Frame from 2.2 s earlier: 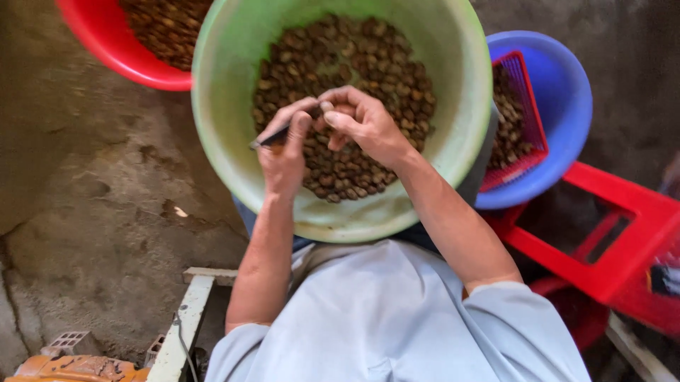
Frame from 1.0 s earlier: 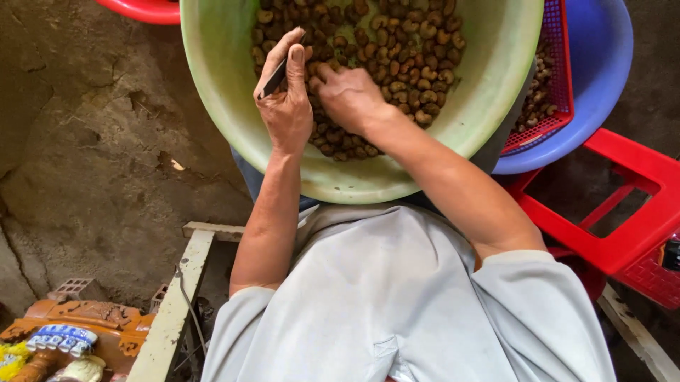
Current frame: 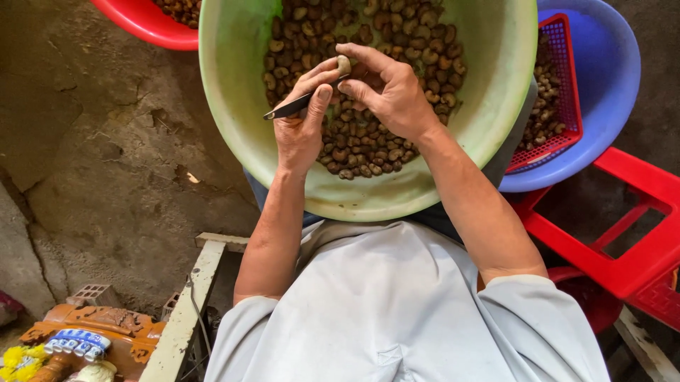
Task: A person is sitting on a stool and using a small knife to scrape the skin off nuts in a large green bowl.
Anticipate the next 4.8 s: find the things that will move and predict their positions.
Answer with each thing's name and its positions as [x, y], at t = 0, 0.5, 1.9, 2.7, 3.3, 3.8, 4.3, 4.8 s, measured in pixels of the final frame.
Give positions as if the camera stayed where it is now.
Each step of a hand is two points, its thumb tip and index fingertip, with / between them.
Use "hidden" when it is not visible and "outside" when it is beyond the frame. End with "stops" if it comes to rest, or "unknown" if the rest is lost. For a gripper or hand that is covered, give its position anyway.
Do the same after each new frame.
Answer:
small black knife: [297, 104] [297, 102] [293, 106] [294, 102] [294, 103] [287, 99] [270, 102] [273, 100]
cashew nut: [343, 65] [339, 70] [340, 79] [340, 71] [341, 72] [588, 51] hidden hidden
left hand: [327, 91]/[336, 74] [324, 84]/[334, 68] [325, 85]/[330, 73] [326, 87]/[333, 73] [322, 82]/[330, 72] [310, 85]/[315, 68] [288, 86]/[290, 64] [286, 83]/[289, 61]
right hand: [344, 84]/[338, 47] [343, 88]/[336, 53] [334, 89]/[334, 60] [345, 76]/[328, 68] [347, 78]/[331, 76] [589, 57]/[584, 41] [410, 84]/[404, 68] [344, 105]/[335, 99]

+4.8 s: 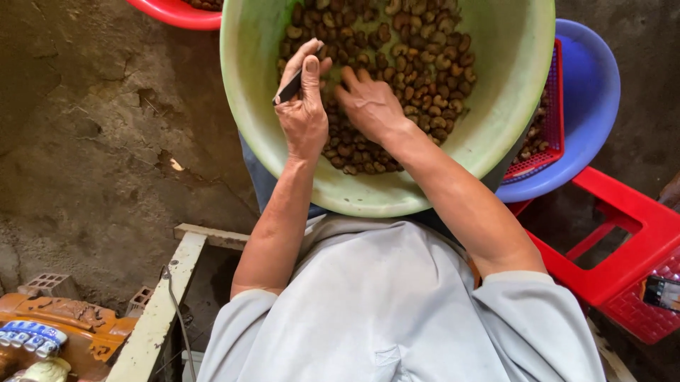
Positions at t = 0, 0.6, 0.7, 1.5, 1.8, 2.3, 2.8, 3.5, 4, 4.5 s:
small black knife: [294, 83] [323, 86] [325, 85] [313, 84] stops
left hand: [311, 67]/[314, 46] [346, 72]/[353, 55] [345, 72]/[353, 56] [340, 67]/[352, 56] [331, 65]/[342, 51] [338, 68]/[346, 58] [337, 69]/[346, 58] [337, 69]/[348, 55] stops
right hand: [352, 101]/[344, 94] [360, 69]/[359, 50] [359, 70]/[358, 52] [355, 73]/[352, 50] [352, 77]/[349, 52] [347, 83]/[356, 61] [348, 80]/[357, 62] [356, 68]/[351, 50] [354, 73]/[348, 49] [350, 81]/[350, 50]

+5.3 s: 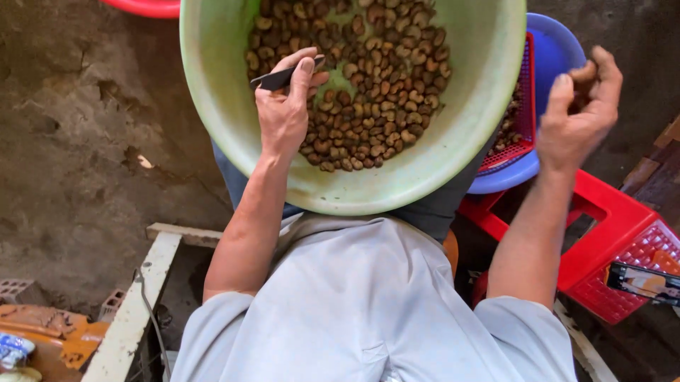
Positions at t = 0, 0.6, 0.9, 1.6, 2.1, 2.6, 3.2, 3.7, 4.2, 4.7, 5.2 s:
small black knife: [284, 76] [292, 78] [295, 80] [296, 82] [298, 83] [298, 85] [310, 86] [312, 62] [318, 41] [304, 36] [305, 32]
cashew nut: hidden hidden hidden [342, 51] [339, 56] [343, 64] [556, 89] hidden hidden hidden hidden
left hand: [307, 66]/[315, 53] [315, 70]/[317, 52] [317, 73]/[318, 53] [323, 72]/[330, 52] [327, 76]/[337, 59] [326, 75]/[334, 58] [333, 79]/[334, 62] [339, 60]/[342, 42] [338, 37]/[339, 19] [337, 27]/[348, 15] [338, 27]/[352, 15]
right hand: [568, 78]/[595, 50] [371, 66]/[362, 61] [353, 77]/[348, 68] [338, 62]/[331, 39] [339, 74]/[327, 36] [341, 75]/[326, 48] [549, 90]/[560, 72] [509, 57]/[499, 33] [401, 66]/[393, 47] [358, 32]/[356, 25] [353, 33]/[357, 14]

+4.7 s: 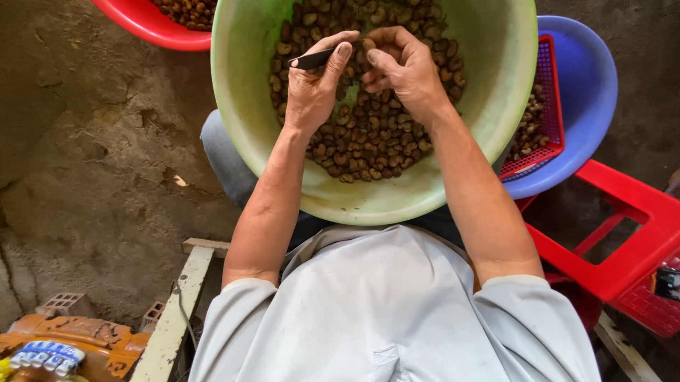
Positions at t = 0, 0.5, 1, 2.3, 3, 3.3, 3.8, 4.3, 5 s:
small black knife: [318, 58] [318, 55] [316, 53] [321, 57] [323, 62] [328, 60] stops
left hand: [347, 49]/[357, 36] [348, 48]/[361, 36] [343, 44]/[357, 33] [352, 44]/[360, 29] [343, 56]/[345, 42] [345, 57]/[346, 42] [343, 58]/[343, 43] [350, 58]/[352, 43] [359, 57]/[369, 43]
right hand: [368, 51]/[367, 44] [363, 52]/[366, 34] [359, 58]/[365, 36] [376, 46]/[367, 40] [553, 110]/[561, 108] [588, 80]/[599, 70] [386, 81]/[379, 68] [365, 76]/[373, 58] [366, 55]/[362, 37]

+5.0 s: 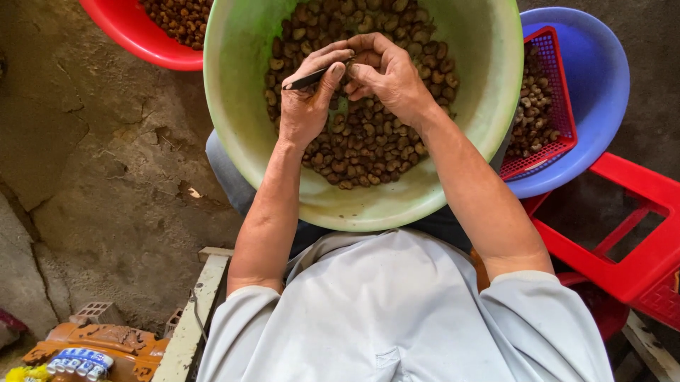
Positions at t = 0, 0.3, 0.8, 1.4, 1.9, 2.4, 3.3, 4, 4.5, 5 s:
small black knife: [313, 76] [308, 76] [300, 72] [299, 74] [298, 71] [296, 69] [300, 73] [311, 74] [313, 74] [306, 74]
cashew nut: [352, 60] [350, 61] [348, 56] [343, 59] [346, 59] [351, 53] [579, 58] hidden hidden hidden
left hand: [340, 68]/[349, 54] [336, 66]/[345, 53] [327, 60]/[337, 47] [326, 63]/[337, 50] [324, 57]/[332, 46] [322, 55]/[332, 45] [320, 69]/[327, 53] [335, 69]/[338, 58] [334, 69]/[338, 54] [333, 63]/[340, 50]
right hand: [349, 65]/[345, 48] [350, 65]/[343, 47] [346, 67]/[344, 48] [342, 73]/[346, 51] [344, 71]/[347, 49] [346, 63]/[352, 46] [577, 61]/[587, 57] [421, 85]/[422, 69] [384, 81]/[396, 58] [355, 67]/[353, 48]

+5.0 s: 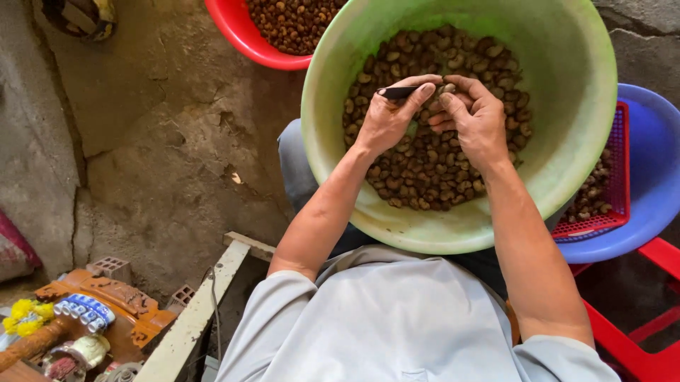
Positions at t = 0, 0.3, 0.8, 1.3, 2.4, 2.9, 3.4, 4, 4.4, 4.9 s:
cashew nut: [447, 89] [446, 93] [445, 93] [444, 92] [444, 93] [446, 91] [453, 88] [451, 89] [564, 95] [628, 167]
right hand: [446, 95]/[447, 79] [438, 99]/[450, 89] [434, 99]/[449, 93] [437, 98]/[448, 94] [438, 99]/[442, 98] [445, 94]/[443, 86] [454, 90]/[452, 88] [456, 87]/[453, 93] [569, 91]/[573, 83] [666, 172]/outside

